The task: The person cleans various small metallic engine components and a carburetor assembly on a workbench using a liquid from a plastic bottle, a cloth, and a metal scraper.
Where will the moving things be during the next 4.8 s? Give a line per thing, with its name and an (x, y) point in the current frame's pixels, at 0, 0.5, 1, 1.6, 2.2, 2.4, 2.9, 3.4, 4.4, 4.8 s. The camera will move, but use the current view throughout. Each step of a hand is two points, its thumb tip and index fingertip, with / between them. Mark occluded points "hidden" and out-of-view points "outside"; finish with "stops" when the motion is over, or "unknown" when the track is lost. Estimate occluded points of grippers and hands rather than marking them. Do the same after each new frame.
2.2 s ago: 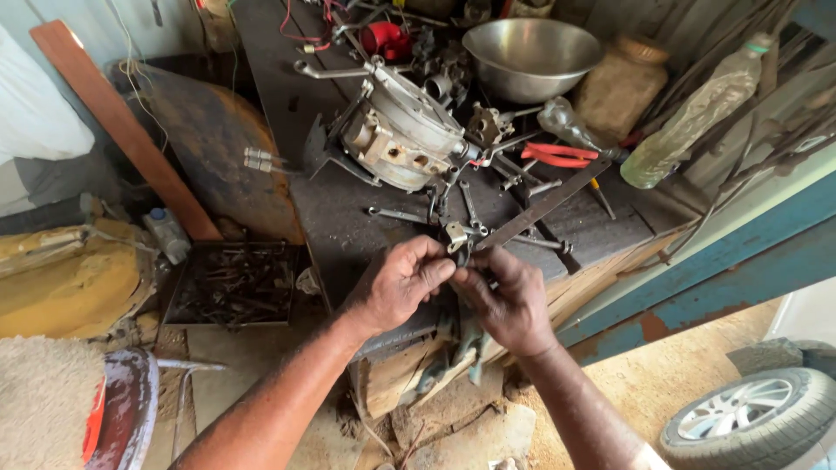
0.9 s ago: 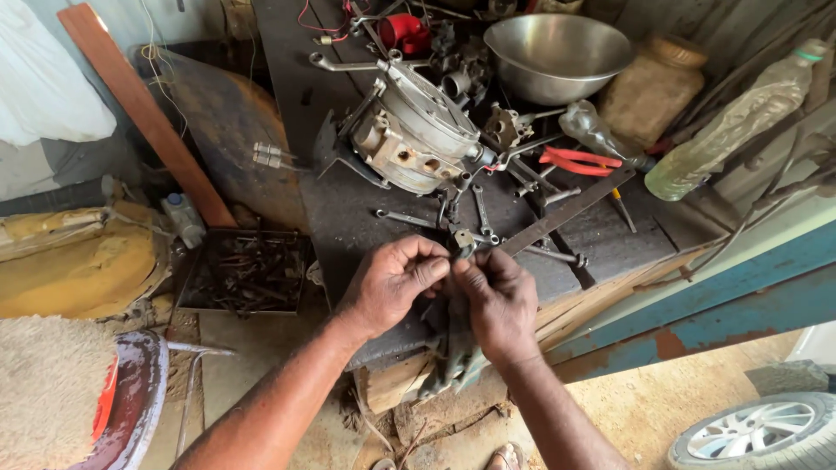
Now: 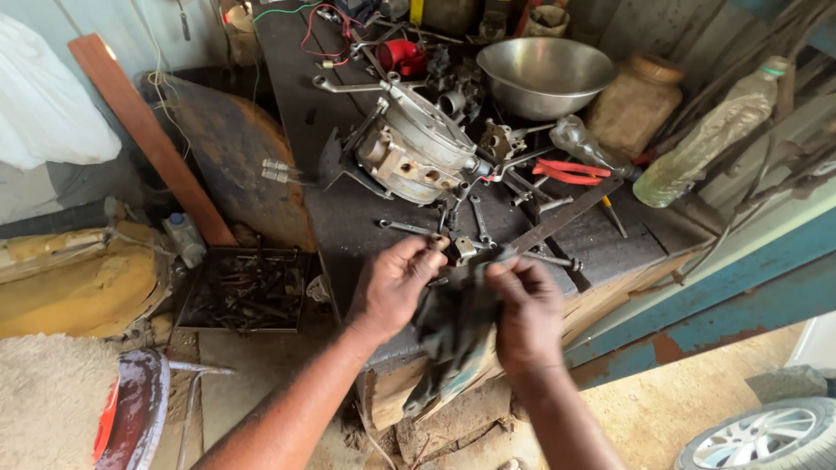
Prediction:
dirty teal cloth: (455, 329) (461, 335) (470, 317) (463, 329) (464, 337) (463, 337) (463, 344) (457, 344) (461, 338) (464, 334)
small brass fitting: (440, 243) (448, 253) (456, 263) (448, 264) (453, 267) (455, 268) hidden hidden hidden hidden
left hand: (440, 256)/(449, 251) (445, 279)/(443, 279) (452, 275)/(453, 256) (454, 269)/(452, 258) (459, 270)/(454, 279) (458, 272)/(456, 272) (456, 261)/(438, 269) (454, 257)/(433, 279) (456, 255)/(441, 267) (457, 261)/(446, 268)
right hand: (495, 265)/(499, 264) (467, 269)/(466, 260) (521, 234)/(515, 231) (486, 268)/(475, 258) (480, 278)/(484, 281) (478, 281)/(483, 280) (476, 284)/(478, 285) (475, 284)/(476, 283) (481, 273)/(486, 275) (476, 273)/(481, 273)

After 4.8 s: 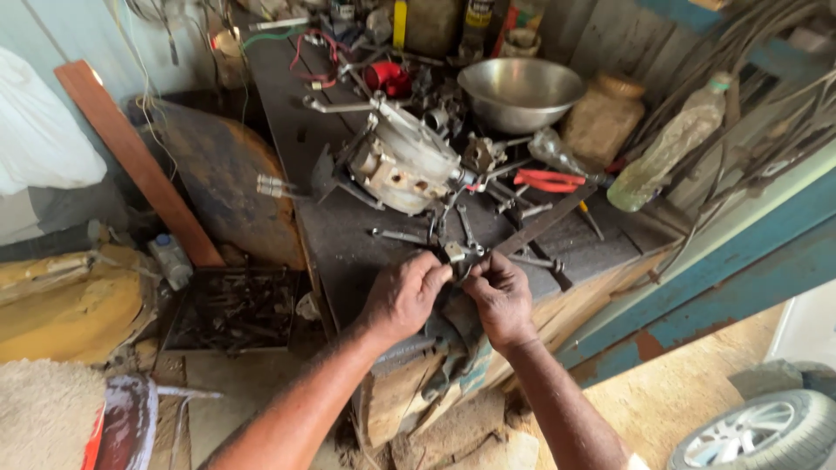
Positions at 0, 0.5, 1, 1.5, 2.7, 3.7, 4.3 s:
dirty teal cloth: (457, 337) (459, 339) (457, 299) (412, 304) (430, 285) stops
small brass fitting: hidden hidden (379, 230) (376, 221) (412, 257) stops
long flat metal scraper blade: (546, 219) (546, 219) (546, 219) (546, 219) (538, 240) (496, 209) (495, 213)
left hand: (448, 265)/(438, 273) (451, 271)/(438, 277) (368, 232)/(376, 237) (362, 230)/(374, 237) (363, 182)/(332, 154) (369, 171)/(352, 142) (372, 171)/(355, 140)
right hand: (466, 278)/(471, 277) (469, 279)/(471, 279) (486, 220)/(487, 221) (392, 205)/(395, 202) (467, 221)/(456, 209) (433, 192)/(427, 172) (432, 200)/(424, 182)

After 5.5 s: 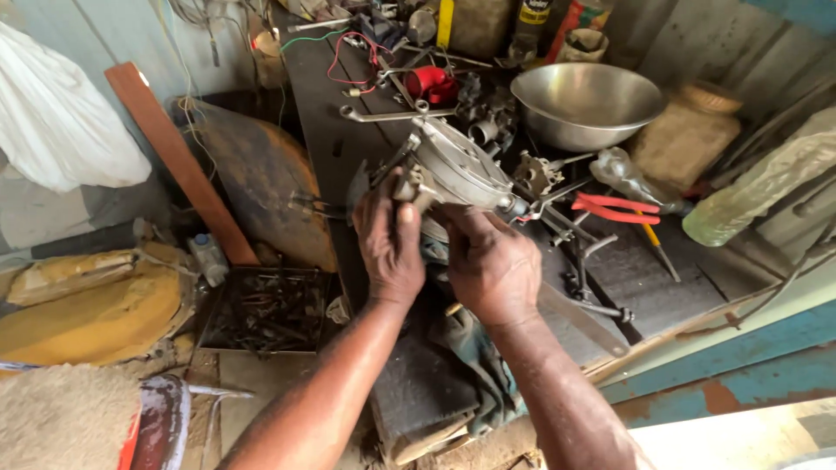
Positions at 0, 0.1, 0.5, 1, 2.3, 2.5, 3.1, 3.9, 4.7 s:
long flat metal scraper blade: (555, 302) (568, 313) (580, 317) (582, 315) (568, 310) (577, 312) (564, 313) (590, 357) (580, 335)
right hand: (454, 223)/(450, 207) (456, 235)/(451, 219) (471, 236)/(461, 220) (482, 240)/(472, 222) (464, 228)/(468, 223) (462, 231)/(463, 222) (450, 234)/(460, 226) (492, 267)/(480, 223) (477, 260)/(465, 215)

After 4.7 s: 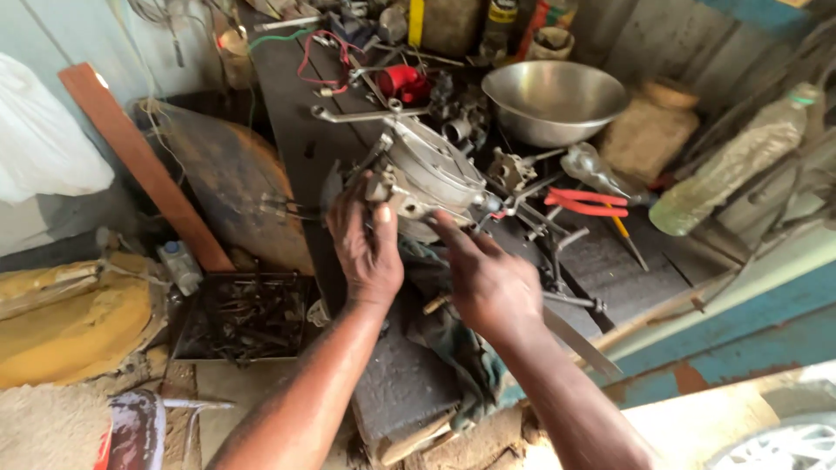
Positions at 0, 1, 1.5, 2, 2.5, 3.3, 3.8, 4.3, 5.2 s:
long flat metal scraper blade: (554, 324) (548, 321) (628, 413) (538, 323) (476, 261) (499, 259) (430, 381) (406, 385) (401, 393)
round silver carburetor assembly: (425, 179) (422, 179) (418, 184) (431, 192) (450, 187) (440, 193) (455, 195) (449, 203) (446, 205)
left hand: (387, 209)/(372, 177) (382, 209)/(364, 176) (381, 210)/(363, 177) (429, 210)/(388, 198) (453, 147)/(421, 121) (476, 154)/(439, 148) (489, 152)/(463, 152) (491, 162)/(461, 156) (485, 159)/(450, 161)
right hand: (454, 256)/(440, 213) (449, 261)/(437, 216) (520, 293)/(509, 253) (489, 293)/(489, 261) (489, 291)/(491, 250) (496, 273)/(503, 237) (456, 260)/(470, 229) (441, 257)/(455, 228) (438, 255)/(448, 230)

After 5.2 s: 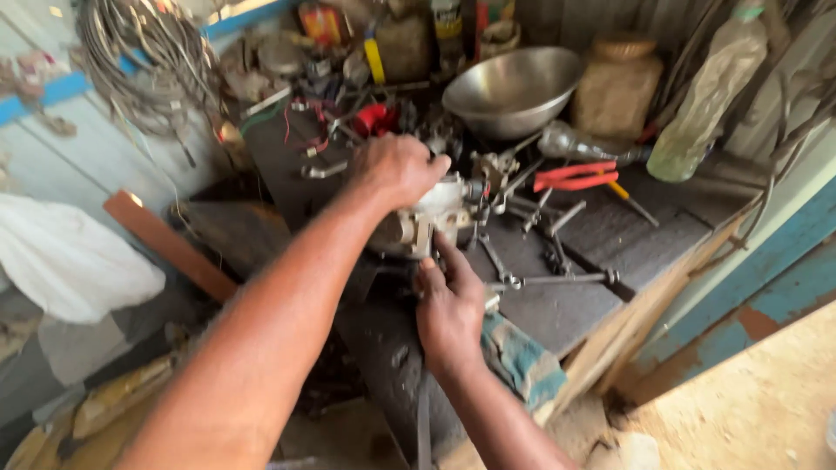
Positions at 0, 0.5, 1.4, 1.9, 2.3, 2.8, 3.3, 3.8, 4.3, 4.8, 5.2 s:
long flat metal scraper blade: (425, 398) (418, 393) (441, 387) (427, 389) (424, 400) (430, 398) (447, 394) (440, 393) (435, 393) (442, 387) (427, 381)
left hand: (446, 162)/(420, 174) (446, 161)/(423, 171) (434, 166)/(417, 169) (428, 166)/(412, 169) (429, 165)/(421, 172) (427, 166)/(416, 170) (427, 167)/(414, 172) stops
right hand: (424, 261)/(432, 236) (448, 256)/(457, 236) (451, 259)/(456, 237) (446, 260)/(451, 239) (419, 275)/(432, 245) (424, 270)/(436, 239) (430, 267)/(443, 236) (426, 262)/(443, 232) (427, 273)/(443, 244) (426, 261)/(441, 230) (423, 256)/(452, 219)

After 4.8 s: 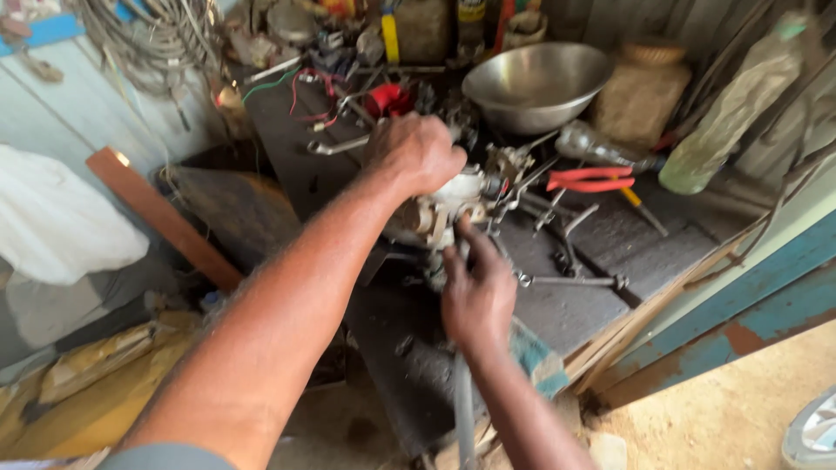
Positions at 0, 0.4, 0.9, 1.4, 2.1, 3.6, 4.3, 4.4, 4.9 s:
dirty teal cloth: (532, 356) (532, 356) (532, 356) (532, 356) (532, 356) (482, 360) (539, 252) stops
small brass fitting: hidden hidden hidden hidden (454, 303) (449, 303) (412, 270) (413, 264) (432, 281)
long flat metal scraper blade: (462, 381) (447, 374) (424, 378) (427, 392) (659, 305) (622, 239) stops
round silver carburetor assembly: (441, 202) (438, 203) (441, 201) (439, 201) (442, 203) (418, 195) stops
left hand: (453, 153)/(438, 154) (450, 154)/(438, 161) (452, 153)/(439, 157) (450, 148)/(434, 160) (450, 151)/(435, 163) (471, 309)/(453, 289) (416, 273)/(422, 262) (416, 274)/(420, 259) (442, 292)/(441, 268)
right hand: (451, 250)/(467, 219) (447, 244)/(480, 208) (432, 258)/(467, 224) (447, 263)/(463, 233) (637, 216)/(641, 195) (489, 340)/(493, 327) (571, 183)/(581, 172) (566, 205)/(580, 184) (455, 320)/(450, 305)

